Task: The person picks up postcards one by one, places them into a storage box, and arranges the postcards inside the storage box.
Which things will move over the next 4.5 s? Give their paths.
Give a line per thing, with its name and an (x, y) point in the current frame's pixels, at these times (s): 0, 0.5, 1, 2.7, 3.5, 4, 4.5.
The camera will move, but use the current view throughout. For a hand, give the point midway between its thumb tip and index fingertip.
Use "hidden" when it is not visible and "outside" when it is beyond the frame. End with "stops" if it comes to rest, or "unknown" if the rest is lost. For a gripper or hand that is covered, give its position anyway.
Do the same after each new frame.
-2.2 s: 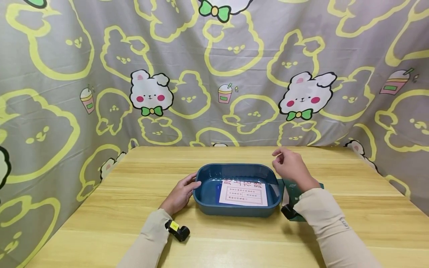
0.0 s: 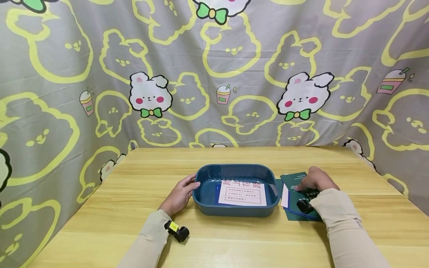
green postcard with planet drawings: (302, 191) (301, 187) (301, 182) hidden (299, 165) (297, 162) (294, 161)

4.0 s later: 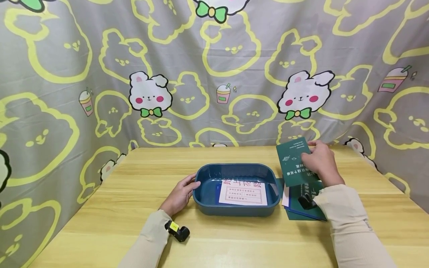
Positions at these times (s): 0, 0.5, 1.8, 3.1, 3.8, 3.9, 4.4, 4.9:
green postcard with planet drawings: (298, 162) (295, 161) (288, 156) (264, 165) (259, 166) (259, 167) (257, 166) (255, 167)
right hand: (309, 149) (306, 147) (300, 143) (273, 153) (268, 154) (267, 155) (267, 155) (264, 156)

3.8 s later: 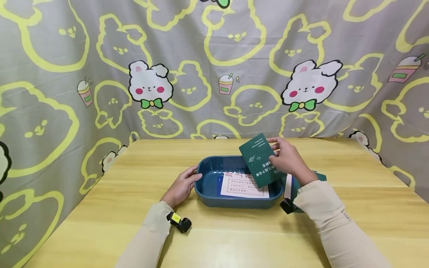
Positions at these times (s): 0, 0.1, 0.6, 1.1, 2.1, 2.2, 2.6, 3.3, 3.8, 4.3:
green postcard with planet drawings: (262, 160) (262, 161) (260, 159) (258, 160) (251, 173) (250, 174) (247, 180) (247, 183) (247, 186) (247, 188)
right hand: (271, 148) (271, 149) (270, 148) (267, 149) (254, 161) (253, 162) (248, 168) (246, 171) (246, 170) (258, 158)

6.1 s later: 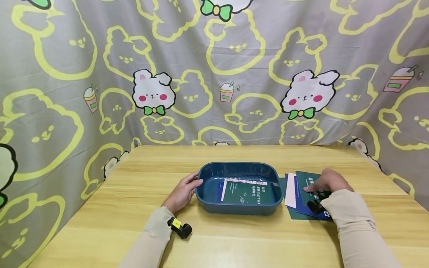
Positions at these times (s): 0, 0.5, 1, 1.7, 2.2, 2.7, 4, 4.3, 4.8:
green postcard with white slogan: (312, 191) (312, 187) (309, 181) (306, 174) (305, 171) (302, 169) (295, 165) (294, 163) (287, 161)

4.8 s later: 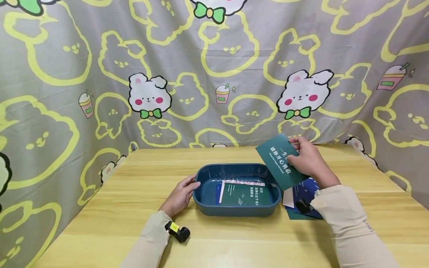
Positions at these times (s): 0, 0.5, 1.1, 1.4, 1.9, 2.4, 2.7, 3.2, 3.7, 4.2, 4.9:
green postcard with white slogan: (282, 162) (276, 163) (271, 165) (267, 167) (261, 168) (256, 171) (253, 174) (248, 179) (244, 184) (247, 189) (245, 193)
right hand: (290, 148) (285, 150) (279, 151) (275, 153) (269, 155) (261, 159) (258, 161) (251, 168) (246, 174) (244, 179) (245, 187)

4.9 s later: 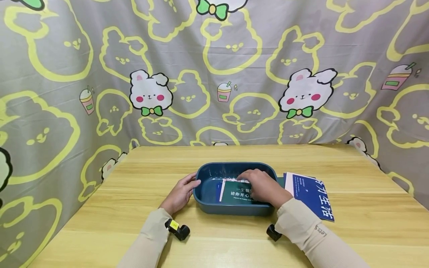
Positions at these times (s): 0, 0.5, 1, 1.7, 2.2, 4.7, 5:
blue postcard with white characters: (312, 195) (312, 195) (312, 195) (312, 195) hidden (300, 163) (298, 160)
right hand: (246, 186) (242, 196) (243, 185) (271, 159) unknown

